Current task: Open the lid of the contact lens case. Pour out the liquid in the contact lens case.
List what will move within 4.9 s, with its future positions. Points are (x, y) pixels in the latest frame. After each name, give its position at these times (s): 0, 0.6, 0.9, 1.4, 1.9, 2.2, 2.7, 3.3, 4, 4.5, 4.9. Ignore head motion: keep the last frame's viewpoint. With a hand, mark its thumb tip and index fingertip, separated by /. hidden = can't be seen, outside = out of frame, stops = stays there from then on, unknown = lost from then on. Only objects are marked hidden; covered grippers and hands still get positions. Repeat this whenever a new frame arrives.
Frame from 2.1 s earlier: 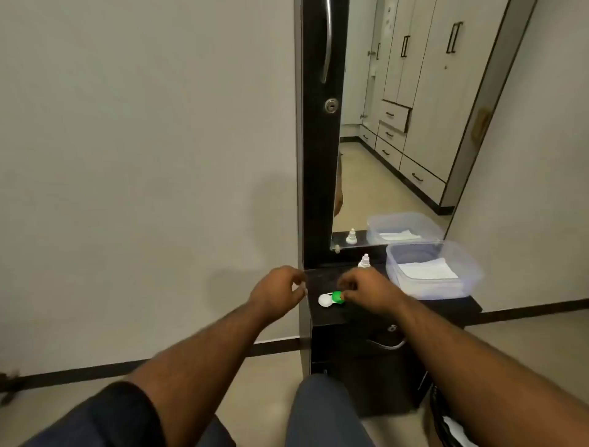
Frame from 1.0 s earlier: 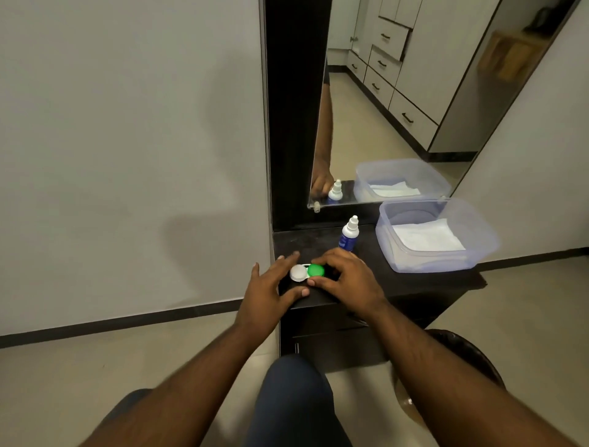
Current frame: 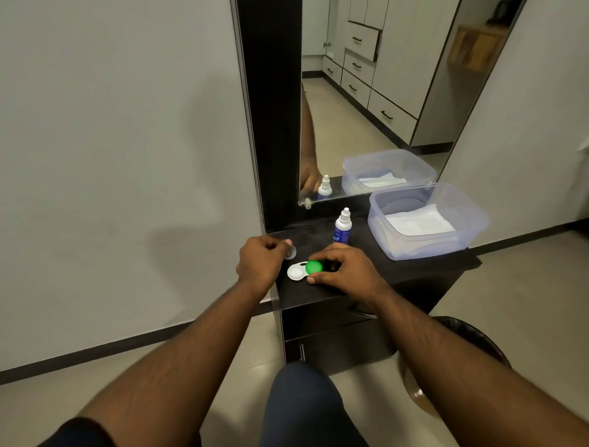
white contact lens case: (305, 270) (307, 275) (306, 275) (306, 275) (307, 276) (307, 276) (306, 278) (370, 279) (549, 313) (517, 309) (497, 296)
green lens case lid: (314, 267) (315, 271) (316, 272) (315, 272) (316, 273) (317, 263) (313, 247) (319, 247) stops
left hand: (290, 237)/(289, 244) (310, 283)/(298, 263) (308, 281)/(300, 264) (309, 280)/(300, 266) (309, 282)/(301, 269) (309, 282)/(301, 268) (309, 285)/(301, 268) (369, 288)/(364, 268) (474, 281)/(468, 267) (430, 277)/(447, 260) (433, 277)/(454, 257)
right hand: (308, 278)/(307, 257) (313, 283)/(311, 264) (314, 284)/(309, 262) (322, 281)/(309, 254) (313, 284)/(304, 259) (321, 271)/(310, 255) (320, 236)/(319, 238) (381, 293)/(386, 268) (555, 318)/(562, 301) (515, 314)/(511, 294) (505, 301)/(499, 289)

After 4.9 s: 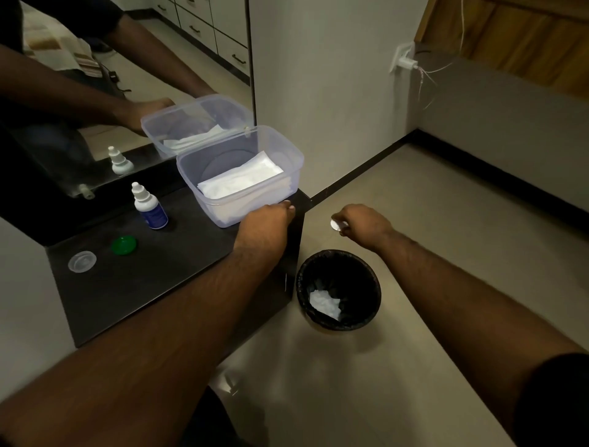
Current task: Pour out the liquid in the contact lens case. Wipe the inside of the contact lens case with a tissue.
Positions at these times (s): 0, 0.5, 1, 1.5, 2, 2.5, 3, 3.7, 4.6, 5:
white contact lens case: (338, 225) (322, 236) (183, 266) (154, 271) (157, 270) (158, 269) (158, 268) (158, 269) (115, 289) (95, 307)
white tissue: (240, 176) (240, 176) (240, 176) (240, 176) (240, 176) (235, 186) (233, 188) (231, 185) (143, 250) (152, 294)
left hand: (273, 230)/(289, 203) (284, 229)/(289, 207) (180, 255)/(181, 262) (151, 262)/(148, 266) (154, 261)/(156, 262) (154, 261)/(156, 262) (155, 259)/(155, 263) (155, 259)/(154, 263) (106, 287)/(105, 288) (86, 307)/(82, 305)
right hand: (343, 228)/(338, 218) (321, 239)/(330, 222) (188, 280)/(189, 247) (225, 165)/(220, 159) (225, 213)/(224, 212) (226, 192)/(218, 193) (216, 186)/(212, 190) (236, 199)/(225, 198) (156, 202)/(144, 202) (145, 252)/(128, 256)

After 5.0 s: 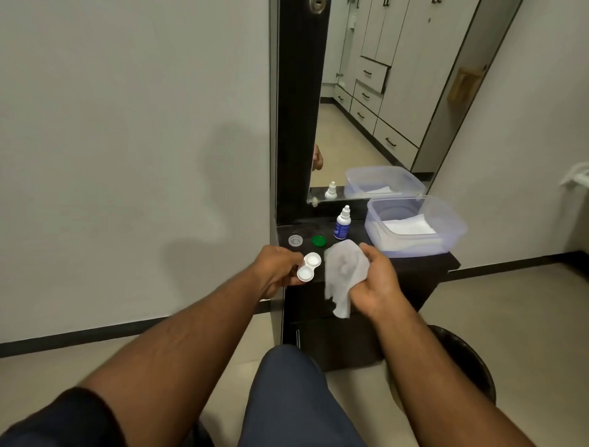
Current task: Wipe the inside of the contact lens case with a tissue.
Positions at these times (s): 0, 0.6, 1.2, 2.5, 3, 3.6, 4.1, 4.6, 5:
white contact lens case: (309, 267) (308, 255) (308, 257) (309, 262) stops
white tissue: (344, 274) (327, 255) (325, 275) (328, 294) (331, 289) (329, 281) (329, 282) (309, 297) (325, 285)
left hand: (305, 265)/(304, 263) (305, 252)/(305, 252) (306, 255)/(306, 254) (307, 259)/(305, 258) stops
right hand: (354, 246)/(337, 246) (320, 250)/(325, 232) (321, 264)/(312, 256) (314, 268)/(301, 262) (313, 266)/(301, 262) (318, 258)/(314, 252) (321, 272)/(303, 262) (312, 268)/(305, 269) (319, 264)/(315, 257)

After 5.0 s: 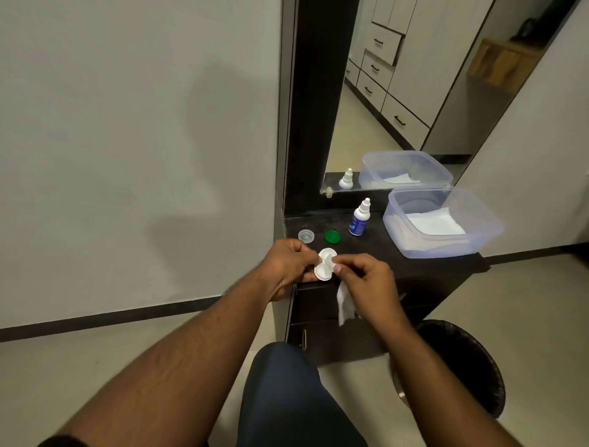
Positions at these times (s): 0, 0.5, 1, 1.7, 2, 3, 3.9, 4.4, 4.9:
white contact lens case: (326, 265) (323, 262) (321, 261) (325, 261) (322, 255) (321, 243) (326, 243) stops
white tissue: (344, 295) (337, 297) (340, 293) (337, 297) (338, 289) (349, 272) (327, 253) (323, 287) (326, 252)
left hand: (322, 260)/(318, 258) (320, 258)/(322, 258) (317, 255)/(323, 257) (325, 259)/(324, 258) (321, 248)/(325, 250) (316, 241)/(321, 241) (321, 243)/(321, 239) stops
right hand: (335, 267)/(331, 258) (322, 266)/(323, 262) (326, 272)/(318, 264) (330, 265)/(328, 262) (325, 258)/(323, 252) (357, 245)/(354, 236) (330, 257)/(316, 248) (330, 254)/(322, 246) (332, 265)/(317, 250)

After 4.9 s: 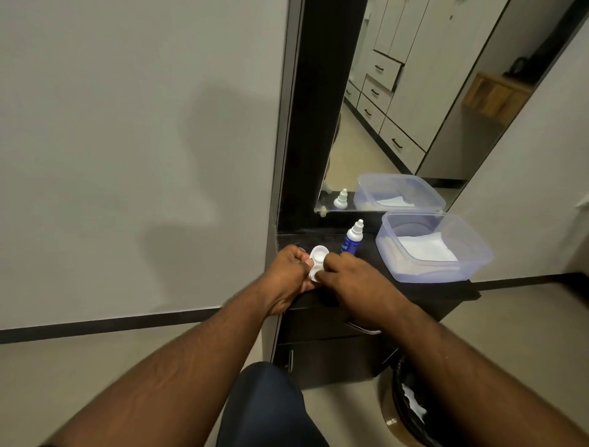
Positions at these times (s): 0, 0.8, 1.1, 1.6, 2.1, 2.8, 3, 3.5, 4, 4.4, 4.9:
white contact lens case: (318, 264) (320, 264) (319, 265) (318, 265) (322, 271) (321, 275) stops
white tissue: (318, 273) (318, 273) (318, 275) (316, 275) (338, 264) (343, 278) (343, 278) (333, 264) (328, 268) (347, 279) (352, 295)
left hand: (313, 259)/(314, 258) (315, 262)/(314, 259) (314, 261)/(316, 259) (312, 262)/(314, 260) (319, 264)/(321, 264) (318, 270)/(322, 266) stops
right hand: (322, 286)/(308, 270) (326, 277)/(311, 270) (325, 279)/(311, 268) (320, 283)/(306, 270) (345, 272)/(330, 257) (348, 281)/(328, 267) (343, 276)/(325, 260) (335, 281)/(329, 259) (327, 277)/(326, 265) (343, 256)/(338, 244) (323, 262)/(319, 257)

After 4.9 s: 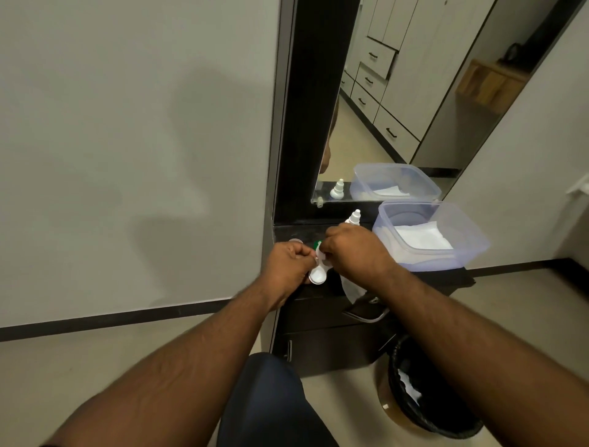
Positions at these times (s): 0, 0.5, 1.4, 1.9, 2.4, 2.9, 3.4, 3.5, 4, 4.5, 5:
white tissue: (351, 285) (352, 288) (332, 248) (321, 254) (327, 255) (327, 283) (328, 259) (323, 258) (326, 264) (354, 289) (353, 289)
right hand: (321, 253)/(317, 248) (328, 260)/(320, 253) (335, 260)/(329, 246) (329, 272)/(323, 259) (343, 271)/(323, 252) (326, 268)/(319, 257) (339, 270)/(328, 256) (333, 270)/(325, 252) (331, 285)/(327, 275) (333, 265)/(324, 256) (338, 266)/(329, 258)

